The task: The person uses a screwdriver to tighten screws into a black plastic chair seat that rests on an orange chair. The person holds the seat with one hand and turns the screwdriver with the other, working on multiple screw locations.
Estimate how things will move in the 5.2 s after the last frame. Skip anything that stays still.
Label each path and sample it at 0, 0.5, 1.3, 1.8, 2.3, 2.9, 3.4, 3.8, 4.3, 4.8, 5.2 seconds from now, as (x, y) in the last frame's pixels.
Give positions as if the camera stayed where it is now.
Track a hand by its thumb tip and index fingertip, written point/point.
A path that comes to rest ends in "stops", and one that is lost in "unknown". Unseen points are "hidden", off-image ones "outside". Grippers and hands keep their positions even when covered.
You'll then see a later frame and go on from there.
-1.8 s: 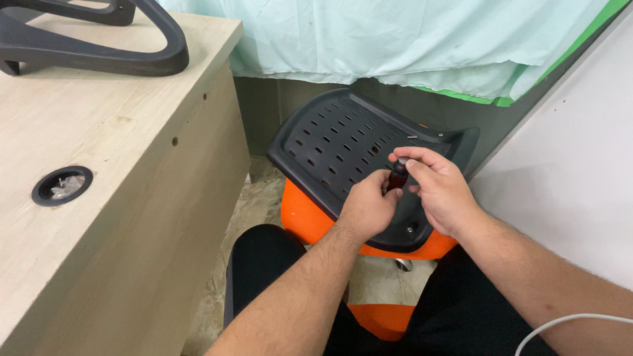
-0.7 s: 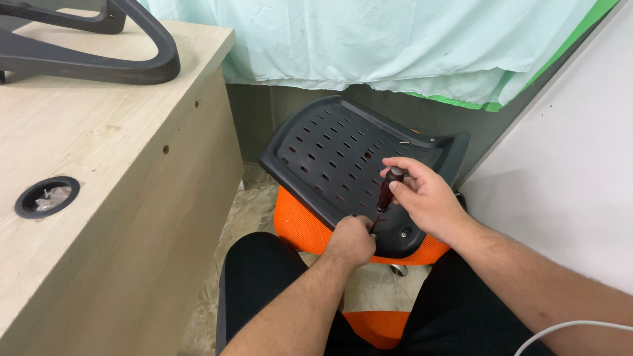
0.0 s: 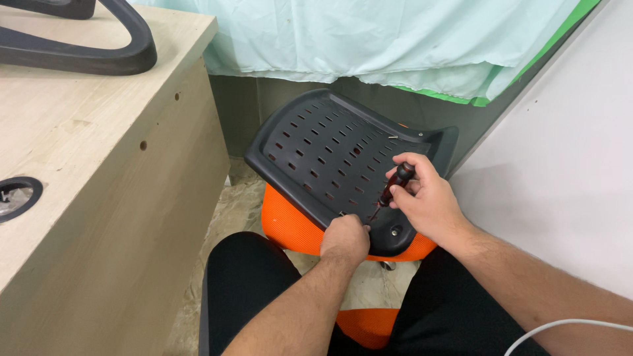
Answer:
left hand: (367, 230)/(358, 234) (364, 233)/(360, 231) (365, 232)/(362, 233) (362, 231)/(361, 234) (381, 219)/(373, 208) (392, 197)/(387, 186) (391, 195)/(388, 181) (394, 193)/(387, 181) (395, 191)/(389, 181) (394, 193)/(387, 178) (390, 191)/(387, 175)
right hand: (394, 187)/(394, 161) (399, 185)/(400, 159) (384, 194)/(375, 166) (385, 187)/(373, 162) (390, 181)/(374, 162) (403, 170)/(391, 159) (407, 170)/(394, 158) (398, 168)/(386, 158) (405, 169)/(391, 158) stops

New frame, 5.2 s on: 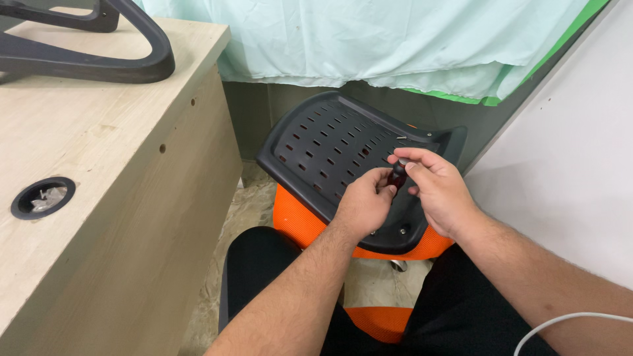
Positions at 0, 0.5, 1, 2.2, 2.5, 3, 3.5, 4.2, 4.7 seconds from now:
left hand: (398, 189)/(395, 172) (397, 190)/(389, 174) (399, 190)/(392, 178) (398, 187)/(392, 176) (399, 189)/(394, 177) (400, 196)/(392, 181) stops

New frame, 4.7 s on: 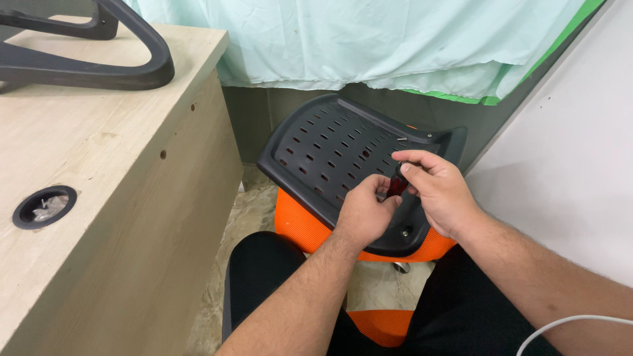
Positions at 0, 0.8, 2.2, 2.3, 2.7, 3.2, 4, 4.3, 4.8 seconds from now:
left hand: (398, 199)/(392, 187) (397, 199)/(392, 184) (371, 235)/(373, 228) stops

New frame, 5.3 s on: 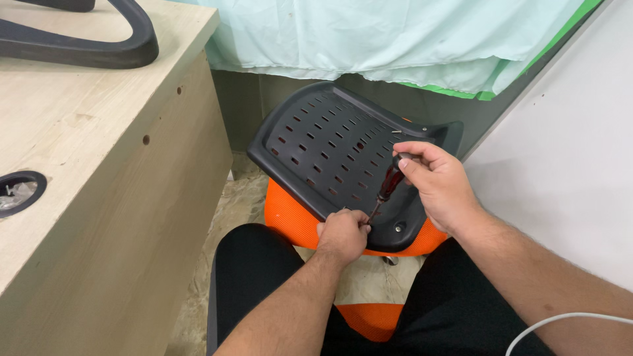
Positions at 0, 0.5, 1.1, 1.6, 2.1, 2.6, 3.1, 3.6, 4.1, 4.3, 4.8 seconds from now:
screwdriver with dark red and black handle: (389, 184) (391, 183) (392, 181) (395, 181) (394, 182) (397, 175) (402, 172) (408, 178) (404, 181) (405, 169) (413, 175)
left hand: (367, 227)/(368, 224) (365, 227)/(369, 222) (368, 227)/(370, 222) (373, 228)/(370, 224) (374, 228)/(372, 223) (373, 220)/(372, 220) (375, 216)/(372, 219) (374, 223)/(370, 220) (364, 206)/(354, 198) (363, 207)/(356, 201) (369, 221)/(368, 213)
right hand: (401, 161)/(393, 148) (402, 158)/(392, 147) (404, 159)/(396, 142) (411, 159)/(400, 145) (405, 163)/(399, 143) (409, 160)/(406, 136) (414, 159)/(415, 134) (418, 163)/(423, 152) (417, 169)/(422, 170) (424, 169)/(426, 168) (432, 172)/(433, 172)

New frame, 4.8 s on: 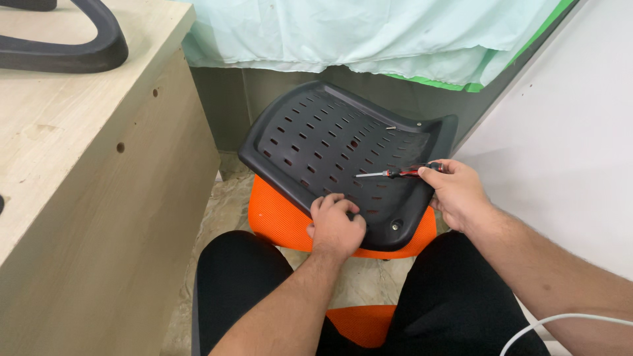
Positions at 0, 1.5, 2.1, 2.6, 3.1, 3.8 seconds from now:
screwdriver with dark red and black handle: (403, 172) (393, 185) (386, 188) (382, 189) (383, 185) (380, 183)
right hand: (422, 169)/(423, 168) (402, 165)/(402, 154) (393, 172)/(389, 154) (388, 178)/(384, 155) (396, 170)/(384, 144) (396, 165)/(383, 141)

